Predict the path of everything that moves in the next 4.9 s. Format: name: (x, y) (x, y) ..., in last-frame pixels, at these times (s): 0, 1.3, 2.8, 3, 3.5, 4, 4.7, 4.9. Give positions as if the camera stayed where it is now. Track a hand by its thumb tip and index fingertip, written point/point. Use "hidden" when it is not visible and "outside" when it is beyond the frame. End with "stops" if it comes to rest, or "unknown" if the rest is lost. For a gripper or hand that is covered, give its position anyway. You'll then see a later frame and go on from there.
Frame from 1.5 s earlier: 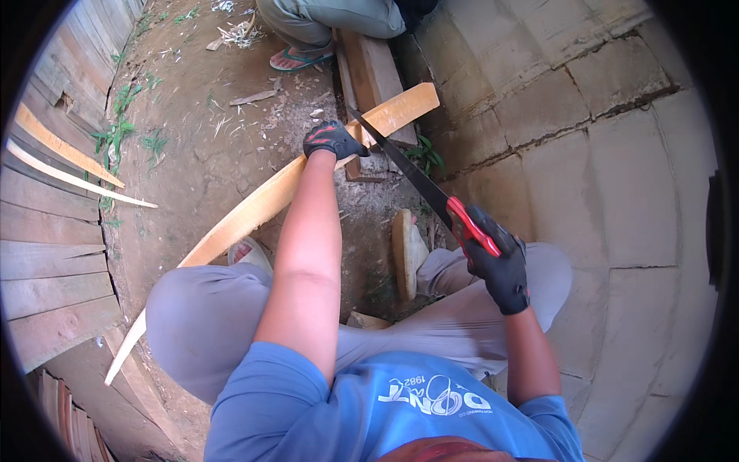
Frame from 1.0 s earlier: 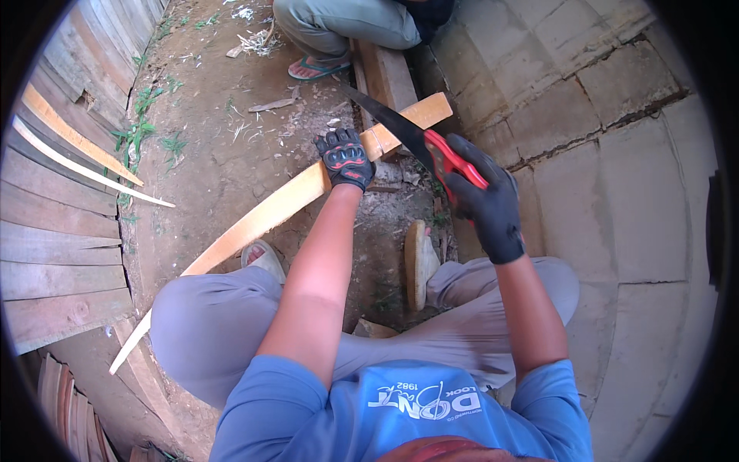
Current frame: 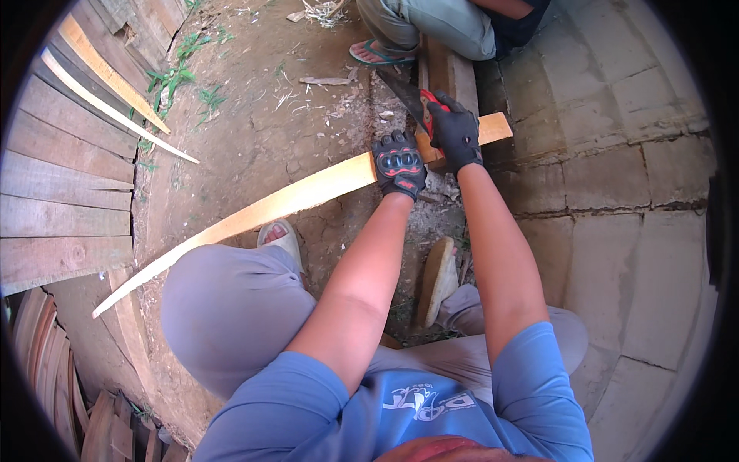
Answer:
hand saw with red handle and black blade: (413, 102) (417, 107) (453, 157) (434, 127) (423, 112) (473, 185) (446, 139) (425, 118)
right hand: (431, 103)/(436, 95) (437, 130)/(444, 111) (486, 204)/(481, 181) (459, 158)/(464, 134) (442, 137)/(448, 116) (504, 237)/(510, 209) (477, 167)/(480, 145) (449, 139)/(452, 120)

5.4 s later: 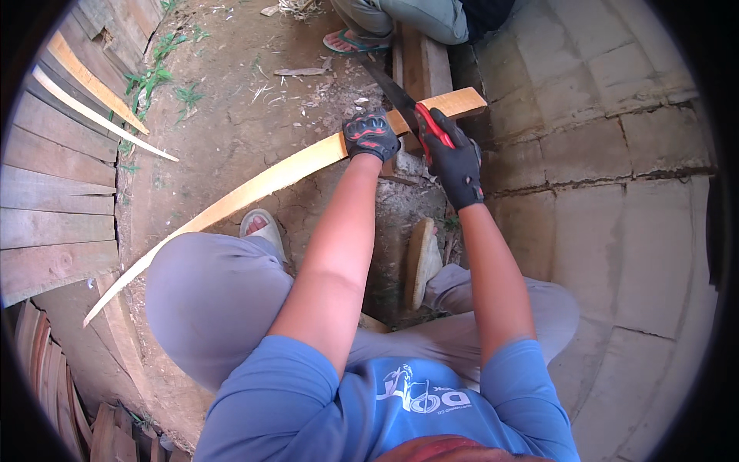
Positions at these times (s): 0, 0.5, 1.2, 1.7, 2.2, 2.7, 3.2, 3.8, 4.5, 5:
hand saw with red handle and black blade: (406, 106) (465, 188) (386, 89) (456, 175) (495, 198) (395, 100) (415, 117) (457, 166) (385, 92) (486, 204)
right hand: (427, 136)/(434, 116) (496, 242)/(498, 217) (409, 112)/(411, 90) (487, 230)/(484, 207) (531, 260)/(534, 246) (423, 123)/(425, 101) (443, 160)/(442, 139) (499, 222)/(496, 207) (412, 113)/(415, 95) (516, 266)/(519, 247)

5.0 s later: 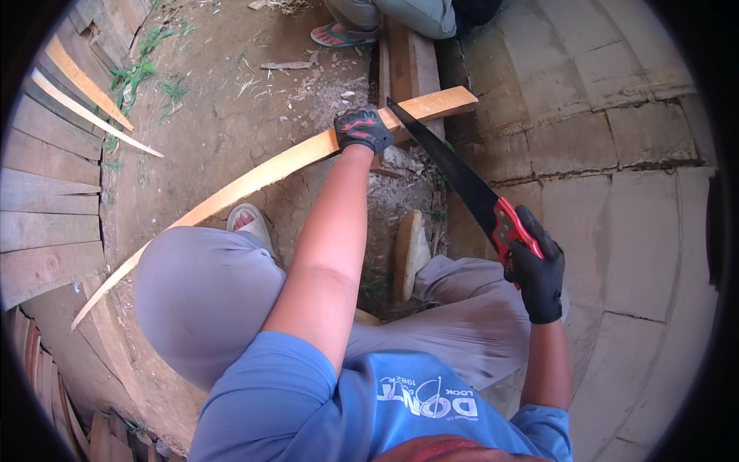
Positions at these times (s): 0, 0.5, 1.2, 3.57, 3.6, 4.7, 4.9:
hand saw with red handle and black blade: (476, 194) (409, 116) (408, 115) (411, 117) (407, 114) (479, 199) (479, 192)
right hand: (507, 254)/(510, 235) (445, 143)/(442, 118) (437, 156)/(436, 129) (447, 152)/(440, 125) (443, 149)/(437, 122) (513, 256)/(515, 225) (518, 244)/(520, 210)

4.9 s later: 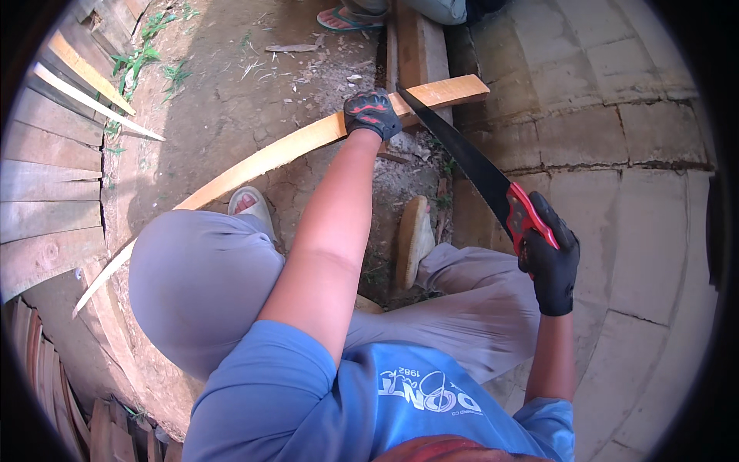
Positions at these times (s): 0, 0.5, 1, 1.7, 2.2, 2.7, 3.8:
hand saw with red handle and black blade: (487, 180) (389, 79) (405, 85) (458, 153) (380, 72) (436, 118) (383, 68)
right hand: (525, 235)/(529, 201) (416, 98)/(415, 76) (437, 122)/(436, 95) (498, 204)/(497, 175) (394, 82)/(395, 62) (469, 164)/(467, 133) (405, 86)/(406, 67)

